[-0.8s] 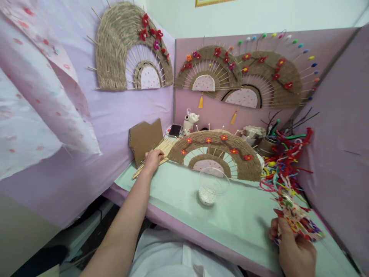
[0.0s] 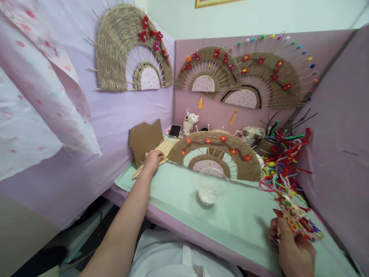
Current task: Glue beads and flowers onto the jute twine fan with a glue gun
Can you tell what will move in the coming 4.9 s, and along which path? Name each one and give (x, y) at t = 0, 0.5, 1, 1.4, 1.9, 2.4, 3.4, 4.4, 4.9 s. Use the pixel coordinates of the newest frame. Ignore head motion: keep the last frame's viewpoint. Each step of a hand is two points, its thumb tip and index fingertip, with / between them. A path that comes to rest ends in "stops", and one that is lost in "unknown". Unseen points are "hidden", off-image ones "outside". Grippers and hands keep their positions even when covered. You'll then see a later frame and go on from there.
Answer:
floral patterned glue gun: (295, 219) (295, 219) (295, 218) (296, 218) (293, 217) (295, 217) (295, 216) (298, 219) (268, 231)
left hand: (163, 156)/(164, 157) (163, 156)/(164, 157) (163, 156)/(164, 156) (162, 156)/(164, 156) (163, 150)/(165, 149) (212, 188)/(211, 192) (211, 192)/(210, 195) (239, 198)/(236, 198) (237, 198)/(235, 196)
right hand: (278, 215)/(273, 212) (278, 216)/(273, 215) (278, 215)/(273, 215) (278, 215)/(273, 214) (278, 215)/(273, 215) (279, 215)/(273, 212) (280, 215)/(273, 211) (282, 216)/(275, 213) (258, 238)/(247, 230)

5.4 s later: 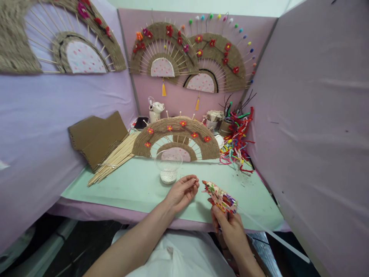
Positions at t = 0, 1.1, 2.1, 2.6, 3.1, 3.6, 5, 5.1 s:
floral patterned glue gun: (220, 199) (217, 201) (216, 201) (216, 201) (216, 201) (219, 204) (249, 192) (249, 192)
left hand: (195, 179)/(194, 177) (197, 181)/(196, 172) (197, 182)/(197, 173) (197, 183)/(197, 173) (198, 183)/(197, 174) (197, 182)/(196, 174) (224, 113)/(229, 105) (219, 117)/(226, 112)
right hand: (213, 205)/(210, 216) (210, 208)/(203, 206) (210, 208)/(210, 223) (209, 208)/(207, 222) (209, 208)/(210, 226) (211, 211)/(207, 222) (242, 193)/(232, 189) (242, 193)/(231, 190)

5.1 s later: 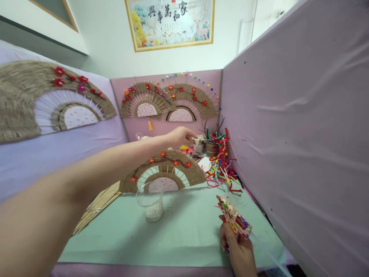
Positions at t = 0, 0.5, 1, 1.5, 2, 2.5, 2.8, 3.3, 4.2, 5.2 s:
left hand: (192, 146)/(198, 140) (189, 152)/(196, 148) (188, 151)/(195, 150) (188, 150)/(194, 150) (190, 151)/(194, 150) (188, 151)/(194, 151) (186, 150)/(194, 151) (185, 151)/(194, 152) (189, 143)/(192, 146) (187, 151)/(190, 153)

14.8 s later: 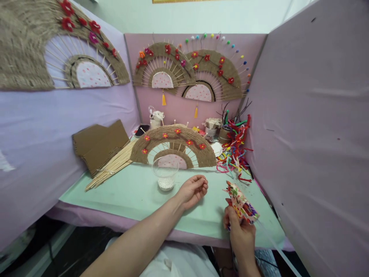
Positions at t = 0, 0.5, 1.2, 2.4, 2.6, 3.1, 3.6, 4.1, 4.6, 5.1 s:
floral patterned glue gun: (240, 203) (241, 204) (228, 207) (230, 211) stops
small white pearl bead: hidden (205, 180) (210, 183) (212, 187) stops
left hand: (206, 179)/(204, 178) (206, 180)/(205, 179) (209, 184)/(207, 181) (212, 185)/(211, 186) stops
right hand: (229, 205)/(226, 204) (229, 205)/(226, 203) (218, 213)/(214, 226) (220, 217)/(215, 227) (219, 217)/(214, 220) (220, 218)/(214, 213) unknown

